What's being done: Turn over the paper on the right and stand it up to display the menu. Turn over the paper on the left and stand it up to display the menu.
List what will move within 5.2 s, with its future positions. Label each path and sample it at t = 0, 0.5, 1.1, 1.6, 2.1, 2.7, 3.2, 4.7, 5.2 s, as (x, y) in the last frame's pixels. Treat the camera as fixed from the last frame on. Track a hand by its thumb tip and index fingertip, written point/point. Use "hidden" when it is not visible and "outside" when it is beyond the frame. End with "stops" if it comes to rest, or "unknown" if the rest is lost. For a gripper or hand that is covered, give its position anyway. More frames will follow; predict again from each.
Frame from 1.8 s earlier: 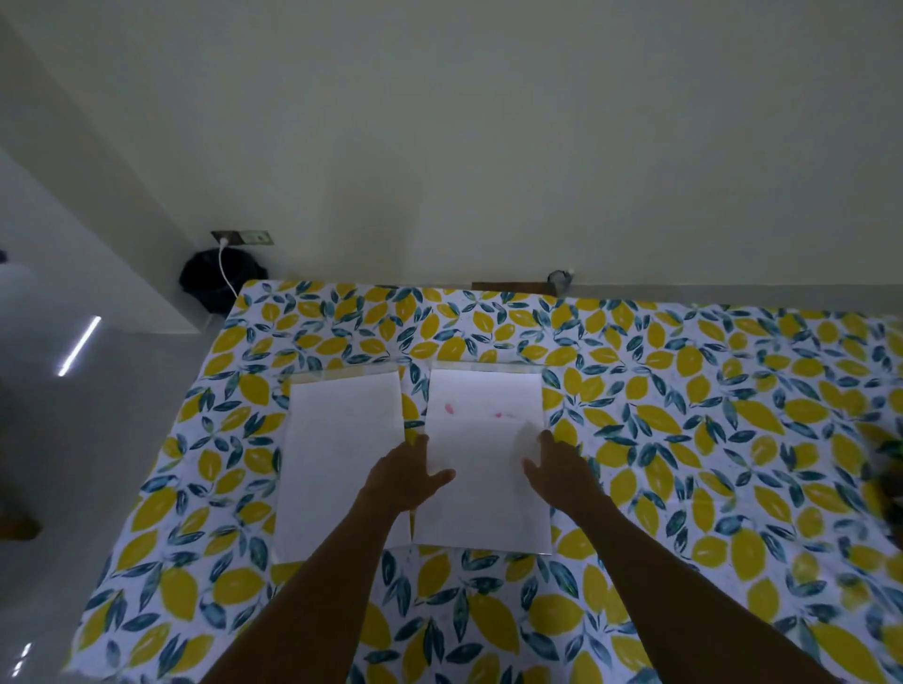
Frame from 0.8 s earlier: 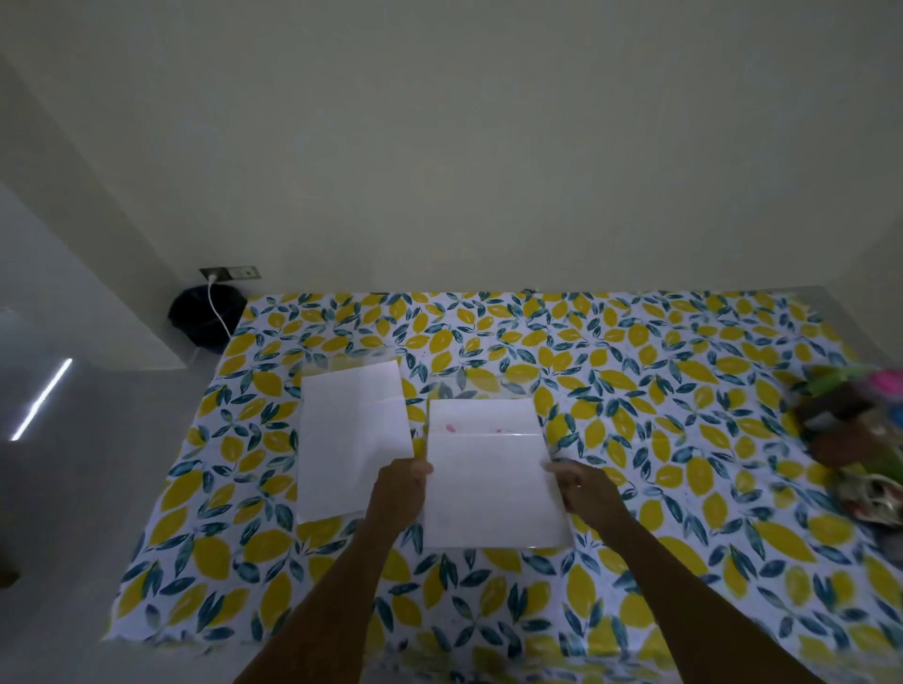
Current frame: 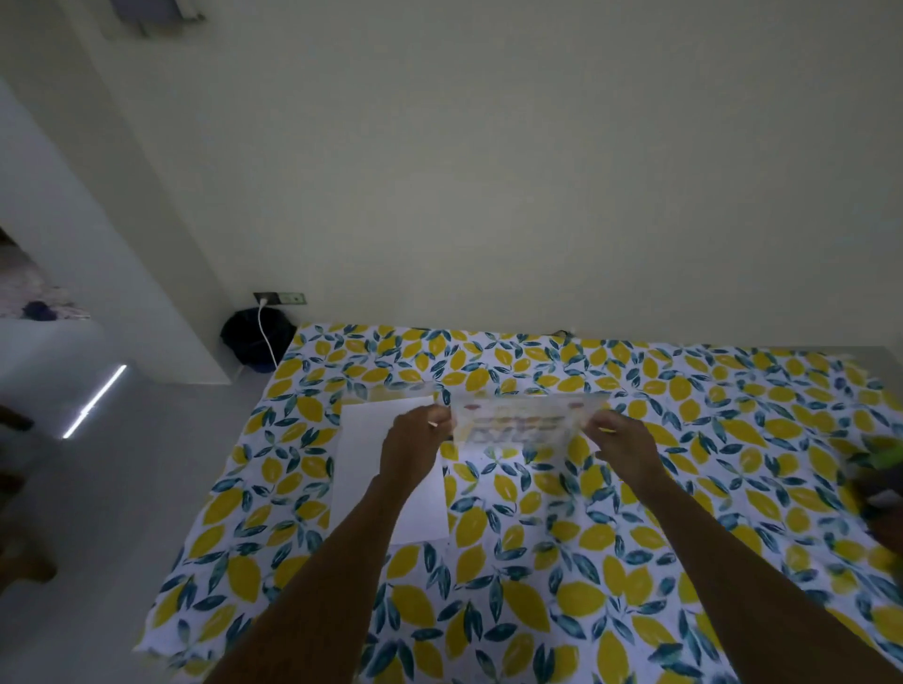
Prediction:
Chinese food menu stand: (519, 420) (511, 378) stops
Thai food menu stand: (384, 472) (384, 472) (384, 472) (384, 472) (384, 472) (389, 466) (370, 506) (374, 381) (375, 382)
left hand: (453, 420)/(451, 421) (453, 366)/(454, 370) (456, 385)/(443, 371) (347, 472)/(332, 450) (310, 500)/(299, 480) (342, 487)/(329, 481) (295, 512)/(299, 519) (314, 376)/(316, 375) (316, 375)/(311, 382)
right hand: (583, 424)/(583, 431) (566, 373)/(568, 384) (566, 388)/(576, 391) (486, 458)/(496, 448) (433, 475)/(441, 470) (440, 465)/(439, 471) (436, 500)/(427, 504) (419, 372)/(424, 387) (421, 374)/(424, 387)

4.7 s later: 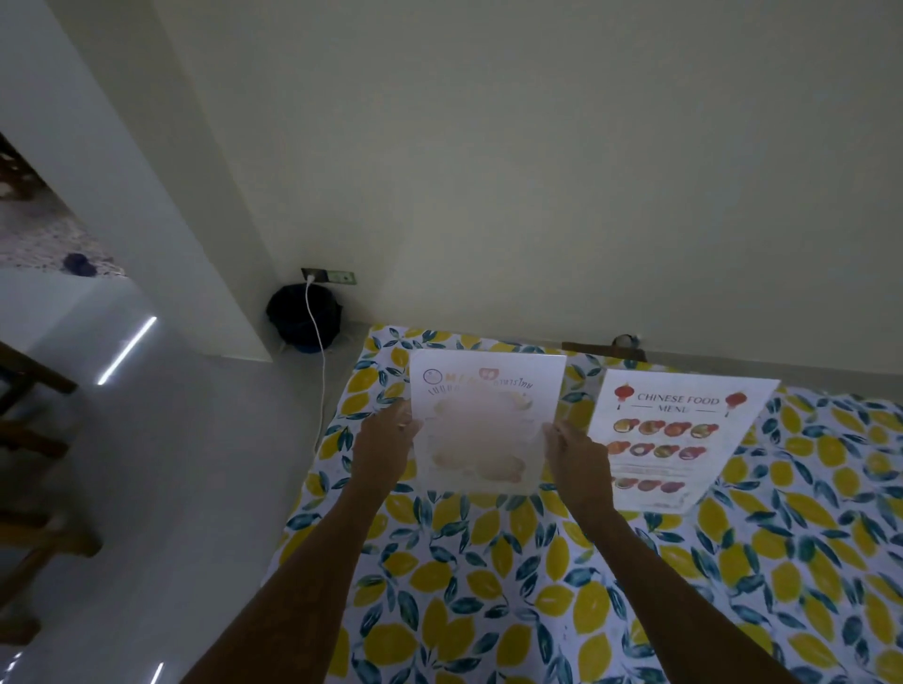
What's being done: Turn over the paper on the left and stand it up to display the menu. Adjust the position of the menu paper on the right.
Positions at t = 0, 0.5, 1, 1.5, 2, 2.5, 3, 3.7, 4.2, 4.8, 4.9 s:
Chinese food menu stand: (666, 443) (666, 443) (666, 443) (666, 443) (666, 443) (650, 439) (678, 448) outside outside outside outside
left hand: (420, 417)/(420, 414) (420, 414)/(411, 420) (426, 429)/(413, 420) (478, 493)/(444, 450) (606, 515)/(573, 476) (603, 467)/(574, 449) (635, 475)/(614, 465) outside outside outside outside
right hand: (550, 425)/(550, 440) (553, 428)/(552, 443) (552, 431)/(554, 446) (622, 502)/(620, 479) (734, 531)/(729, 506) (725, 475)/(718, 468) (770, 492)/(772, 496) outside outside outside outside

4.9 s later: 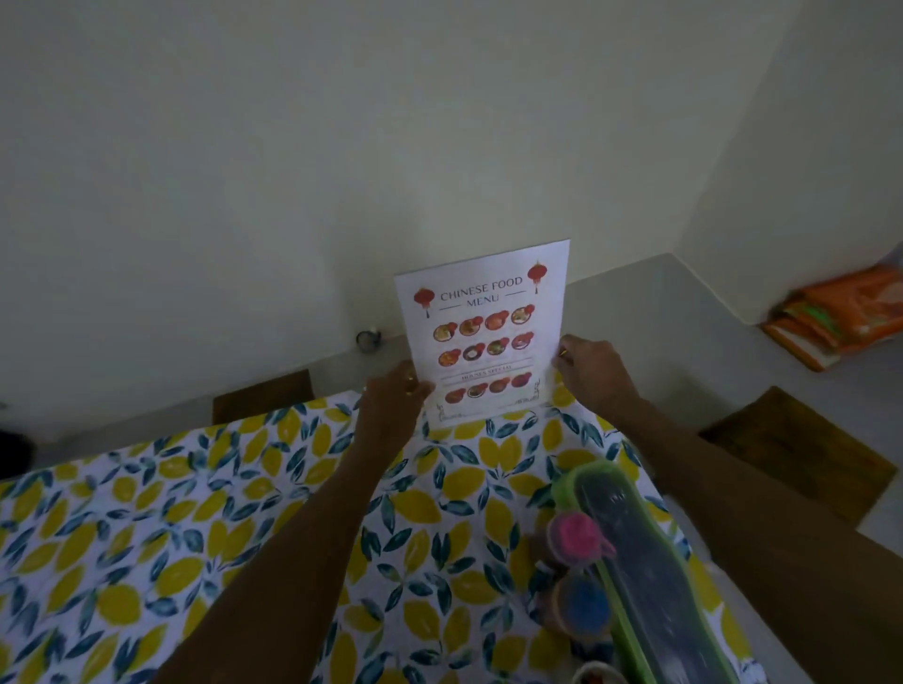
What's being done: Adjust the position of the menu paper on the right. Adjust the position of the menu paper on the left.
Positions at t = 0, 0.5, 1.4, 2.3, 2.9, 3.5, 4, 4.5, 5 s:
Chinese food menu stand: (484, 337) (487, 329) (510, 320) (510, 320) hidden hidden hidden hidden hidden
left hand: (431, 381)/(427, 370) (444, 366)/(436, 365) (351, 464)/(329, 444) outside outside outside outside outside outside
right hand: (558, 358)/(566, 361) (555, 344)/(559, 348) (457, 448)/(469, 414) outside outside outside outside outside outside

